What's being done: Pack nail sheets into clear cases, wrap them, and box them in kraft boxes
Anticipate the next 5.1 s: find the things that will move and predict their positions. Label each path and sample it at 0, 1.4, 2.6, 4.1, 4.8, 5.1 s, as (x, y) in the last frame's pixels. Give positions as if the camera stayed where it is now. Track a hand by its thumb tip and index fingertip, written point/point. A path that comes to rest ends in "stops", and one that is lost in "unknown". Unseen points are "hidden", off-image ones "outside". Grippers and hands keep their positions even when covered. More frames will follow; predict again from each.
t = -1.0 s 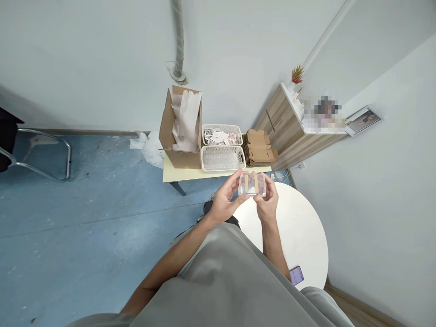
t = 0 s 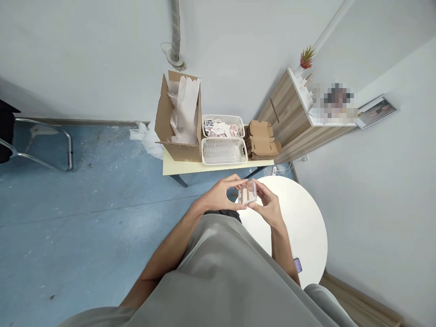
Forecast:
clear plastic hinged case: (247, 193) (248, 150) (265, 157) (260, 162) (250, 205) (250, 214)
left hand: (246, 210)/(252, 182) (239, 131)/(260, 138) (254, 155)/(254, 147) (256, 159)/(256, 154) (252, 199)/(251, 195) (246, 208)/(246, 205)
right hand: (247, 205)/(251, 180) (243, 194)/(255, 170) (276, 159)/(276, 157) (274, 162)/(269, 159) (254, 203)/(255, 207) (253, 216)/(254, 217)

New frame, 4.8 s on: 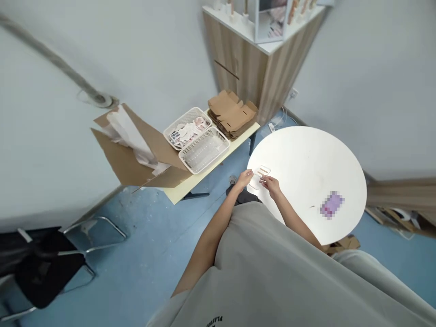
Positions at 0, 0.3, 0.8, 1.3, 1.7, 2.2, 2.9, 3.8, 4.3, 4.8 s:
clear plastic hinged case: (259, 178) (266, 184) stops
card of reddish-brown press-on nails: hidden hidden hidden hidden hidden (186, 126) (229, 136) (295, 184) (307, 197) (300, 197)
left hand: (257, 173)/(255, 169) (258, 182)/(257, 179) (244, 160)/(245, 157) (194, 148)/(195, 146) (190, 148)/(190, 147) (191, 144)/(191, 144) (223, 133)/(224, 137) (288, 187)/(282, 186) (302, 201)/(295, 197) (294, 201)/(288, 198)
right hand: (260, 175)/(263, 178) (268, 185)/(270, 185) (255, 162)/(257, 162) (192, 138)/(192, 135) (178, 138)/(184, 133) (183, 130)/(190, 126) (232, 133)/(233, 142) (301, 195)/(295, 197) (315, 209)/(308, 208) (307, 211)/(308, 203)

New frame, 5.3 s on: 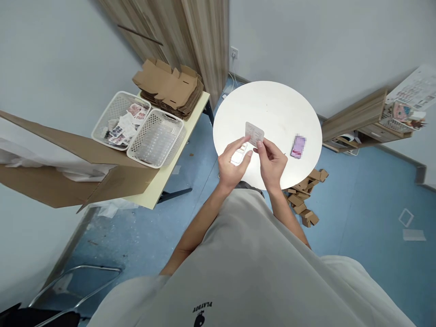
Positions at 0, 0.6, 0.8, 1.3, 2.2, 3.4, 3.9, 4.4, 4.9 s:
card of reddish-brown press-on nails: (254, 134) (243, 140) (240, 136) (243, 139) (244, 147) stops
left hand: (253, 150)/(250, 139) (240, 143)/(239, 145) (240, 144)/(239, 141) (234, 139)/(234, 137) (235, 140)/(234, 147) (238, 147)/(236, 149) (239, 147)/(235, 149) (238, 149)/(235, 151) (244, 145)/(239, 148)
right hand: (258, 143)/(255, 136) (251, 144)/(252, 135) (239, 148)/(240, 139) (246, 141)/(247, 140) (248, 145)/(248, 142) (250, 145)/(250, 142) (250, 144)/(249, 142) (251, 145)/(250, 142) (251, 144)/(253, 138)

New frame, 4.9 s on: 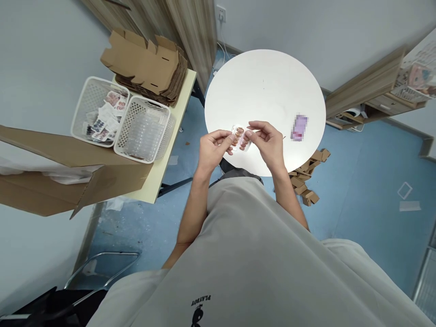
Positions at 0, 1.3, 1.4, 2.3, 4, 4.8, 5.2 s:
clear plastic hinged case: hidden hidden hidden hidden (234, 138) (237, 143) (245, 150)
card of reddish-brown press-on nails: (240, 138) (244, 121) (244, 120) (243, 121) (235, 148) (236, 151) (244, 153)
left hand: (238, 134)/(233, 137) (244, 126)/(234, 135) (242, 126)/(234, 134) (243, 126)/(234, 135) (228, 147)/(226, 140) (234, 143)/(233, 140) (239, 143)/(241, 144)
right hand: (246, 132)/(248, 124) (245, 130)/(255, 117) (245, 130)/(254, 116) (243, 130)/(251, 116) (237, 143)/(240, 145) (241, 144)/(242, 143) (253, 145)/(249, 146)

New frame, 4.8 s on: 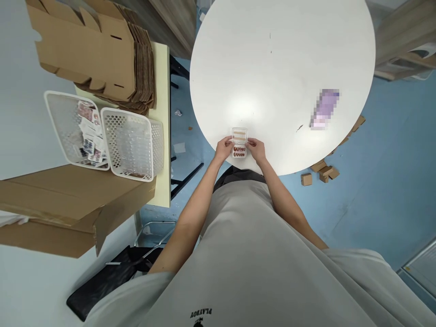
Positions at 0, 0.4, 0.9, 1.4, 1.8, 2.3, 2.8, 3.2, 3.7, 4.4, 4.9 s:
clear plastic hinged case: (239, 143) (248, 154) (255, 152) (264, 153) (274, 142) (266, 131) (224, 137) (210, 110) (216, 87) (215, 92) (215, 93)
card of reddish-brown press-on nails: (239, 152) (248, 155) (255, 154) (265, 154) (275, 142) (267, 131) (221, 140) (207, 112) (214, 87) (214, 92) (214, 92)
left hand: (236, 143)/(235, 137) (241, 147)/(244, 146) (258, 159)/(253, 155) (267, 164)/(261, 156) (278, 150)/(271, 144) (266, 140)/(259, 134) (216, 152)/(215, 138) (173, 141)/(174, 126) (149, 115)/(156, 107) (150, 112)/(158, 112) (138, 123)/(144, 123)
right hand: (244, 143)/(246, 140) (259, 148)/(253, 147) (258, 155)/(262, 142) (273, 161)/(270, 164) (284, 147)/(279, 152) (273, 138)/(272, 133) (222, 149)/(230, 139) (211, 117)/(210, 119) (210, 96)/(212, 96) (214, 93)/(216, 101) (73, 76)/(93, 82)

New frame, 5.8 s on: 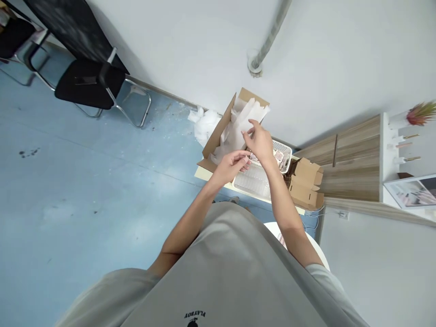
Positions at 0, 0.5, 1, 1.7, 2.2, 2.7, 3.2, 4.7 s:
white translucent wrapping sheet: (243, 126) (237, 131) (271, 155) outside (279, 304) (273, 283) (272, 286) (266, 276)
left hand: (251, 159)/(252, 156) (226, 163)/(230, 162) (225, 170)/(227, 148) (257, 298)/(255, 280) (255, 310)/(247, 290) (249, 271)/(252, 267) (251, 275)/(250, 271) (256, 255)/(257, 249)
right hand: (240, 130)/(247, 121) (236, 137)/(239, 138) (276, 165)/(278, 163) outside (297, 315)/(301, 311) (271, 275)/(272, 277) (257, 290)/(253, 287) (247, 294)/(245, 293)

